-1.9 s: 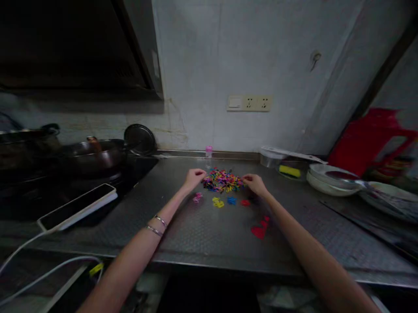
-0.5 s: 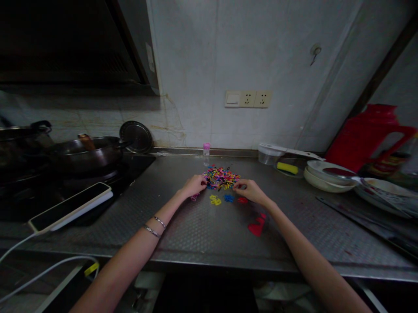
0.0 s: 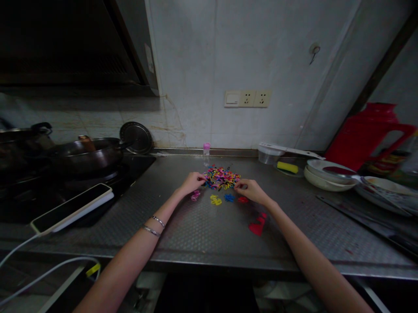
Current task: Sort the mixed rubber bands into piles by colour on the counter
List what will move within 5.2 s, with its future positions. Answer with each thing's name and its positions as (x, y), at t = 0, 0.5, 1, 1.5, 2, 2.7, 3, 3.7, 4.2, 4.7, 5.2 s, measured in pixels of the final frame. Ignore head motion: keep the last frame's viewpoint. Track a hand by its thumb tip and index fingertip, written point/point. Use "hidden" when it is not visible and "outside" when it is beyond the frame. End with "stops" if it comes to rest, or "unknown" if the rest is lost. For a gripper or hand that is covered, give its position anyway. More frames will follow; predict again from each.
black rubber band: hidden (205, 178) (241, 188) (240, 190) hidden hidden hidden hidden hidden hidden hidden
left hand: (205, 182)/(208, 181) (205, 178)/(207, 177) (239, 187)/(243, 188) (238, 191)/(242, 190) (209, 178)/(211, 178) (202, 177)/(206, 177) (201, 177)/(206, 176) (202, 178)/(206, 177) (202, 181)/(204, 180) (204, 187)/(204, 187) (200, 180)/(201, 181)
right hand: (238, 189)/(235, 190) (240, 186)/(237, 187) (249, 180)/(246, 181) (248, 183)/(245, 183) (243, 184)/(242, 183) (245, 185)/(240, 182) (247, 185)/(239, 182) (247, 183)/(238, 177) (234, 193)/(224, 187) (236, 187)/(231, 185) (237, 186)/(232, 185)

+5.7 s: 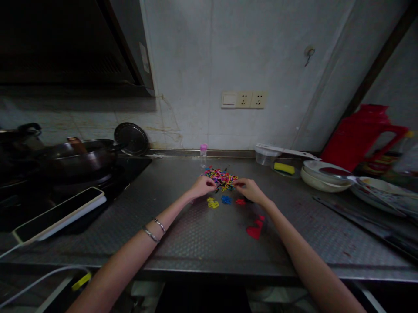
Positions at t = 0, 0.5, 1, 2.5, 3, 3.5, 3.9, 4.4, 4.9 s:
left hand: (216, 188)/(217, 189) (221, 192)/(222, 193) (210, 179)/(210, 181) (200, 185)/(204, 183) (202, 185)/(204, 184) (200, 178)/(201, 179) (208, 183)/(209, 183) (208, 182)/(209, 183) (216, 187)/(217, 189)
right hand: (237, 187)/(231, 186) (239, 188)/(235, 186) (237, 189)/(234, 189) (215, 199)/(212, 201) (224, 190)/(220, 192) (230, 185)/(227, 187) (237, 183)/(233, 184) (227, 183)/(224, 180) (231, 181)/(225, 177)

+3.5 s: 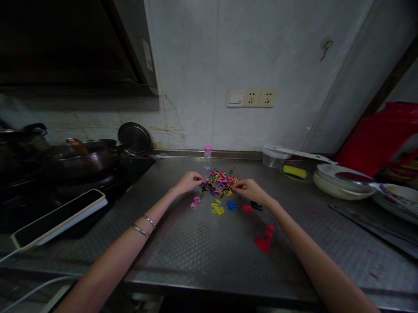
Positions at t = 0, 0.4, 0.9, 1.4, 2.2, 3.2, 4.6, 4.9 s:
left hand: (203, 181)/(205, 182) (213, 187)/(213, 187) (212, 186)/(213, 187) (221, 192)/(222, 193) (222, 191)/(222, 195) (213, 196)/(214, 196) (213, 199)/(215, 200) (215, 199)/(217, 201)
right hand: (236, 189)/(233, 192) (243, 187)/(239, 188) (233, 188)/(229, 184) (237, 185)/(230, 180) (244, 193)/(240, 191) (246, 186)/(243, 187) (254, 186)/(249, 187) (253, 187)/(249, 187)

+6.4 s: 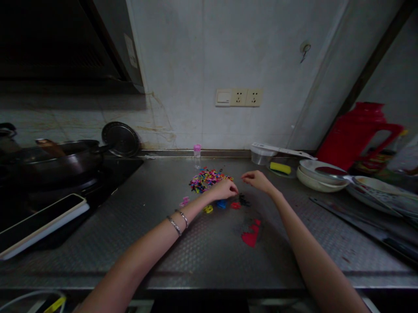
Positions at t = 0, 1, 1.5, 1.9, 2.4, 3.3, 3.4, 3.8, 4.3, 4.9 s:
yellow rubber band: hidden (233, 191) (234, 192) (217, 191) (207, 203) hidden hidden hidden hidden hidden
left hand: (235, 194)/(238, 195) (230, 194)/(231, 195) (232, 193)/(233, 194) (216, 189)/(217, 191) (207, 203)/(208, 205) (192, 187)/(193, 187) (193, 189)/(195, 188) (195, 191)/(198, 189) (194, 190)/(197, 190) (196, 192)/(196, 192)
right hand: (245, 179)/(241, 180) (243, 181)/(238, 181) (243, 181)/(238, 181) (236, 185)/(235, 186) (236, 185)/(235, 186) (215, 195)/(213, 197) (212, 200)/(210, 201) (214, 195)/(210, 196) (220, 189)/(216, 190) (221, 187)/(217, 188)

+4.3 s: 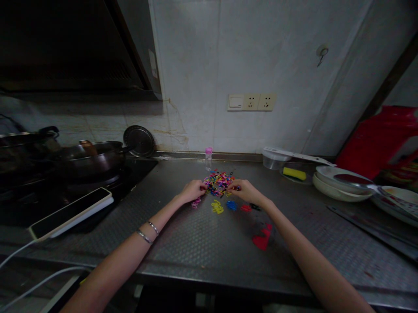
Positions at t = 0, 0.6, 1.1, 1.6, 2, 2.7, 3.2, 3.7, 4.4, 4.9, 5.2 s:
left hand: (205, 191)/(208, 191) (207, 192)/(207, 193) (204, 185)/(205, 185) (216, 198)/(217, 199) (215, 205)/(218, 206) (212, 192)/(214, 194) (207, 188)/(209, 190) (206, 188)/(207, 190) (206, 192)/(207, 195) (210, 193)/(212, 195) (215, 200)/(217, 202)

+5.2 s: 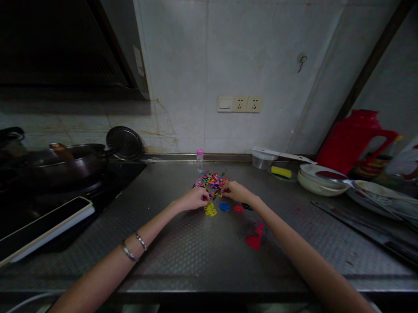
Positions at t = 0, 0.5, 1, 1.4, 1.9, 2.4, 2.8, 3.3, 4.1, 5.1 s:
yellow rubber band: (221, 196) (212, 200) hidden hidden hidden hidden hidden hidden hidden hidden
black rubber band: hidden hidden (215, 197) (217, 194) (242, 198) hidden hidden hidden hidden hidden
blue rubber band: hidden hidden hidden hidden hidden hidden hidden (232, 185) (223, 197) hidden
left hand: (208, 202)/(209, 204) (202, 196)/(204, 198) (214, 200)/(214, 202) (216, 195)/(218, 197) (240, 196)/(242, 196) (206, 184)/(208, 186) (201, 185)/(203, 186) (206, 188)/(208, 190) (208, 192)/(211, 193) (201, 187)/(203, 186)
right hand: (225, 194)/(222, 196) (215, 198)/(212, 199) (230, 190)/(226, 192) (240, 190)/(235, 191) (252, 186)/(249, 187) (241, 192)/(236, 192) (239, 193)/(234, 191) (238, 189)/(233, 188) (230, 199)/(223, 197) (232, 195)/(227, 196)

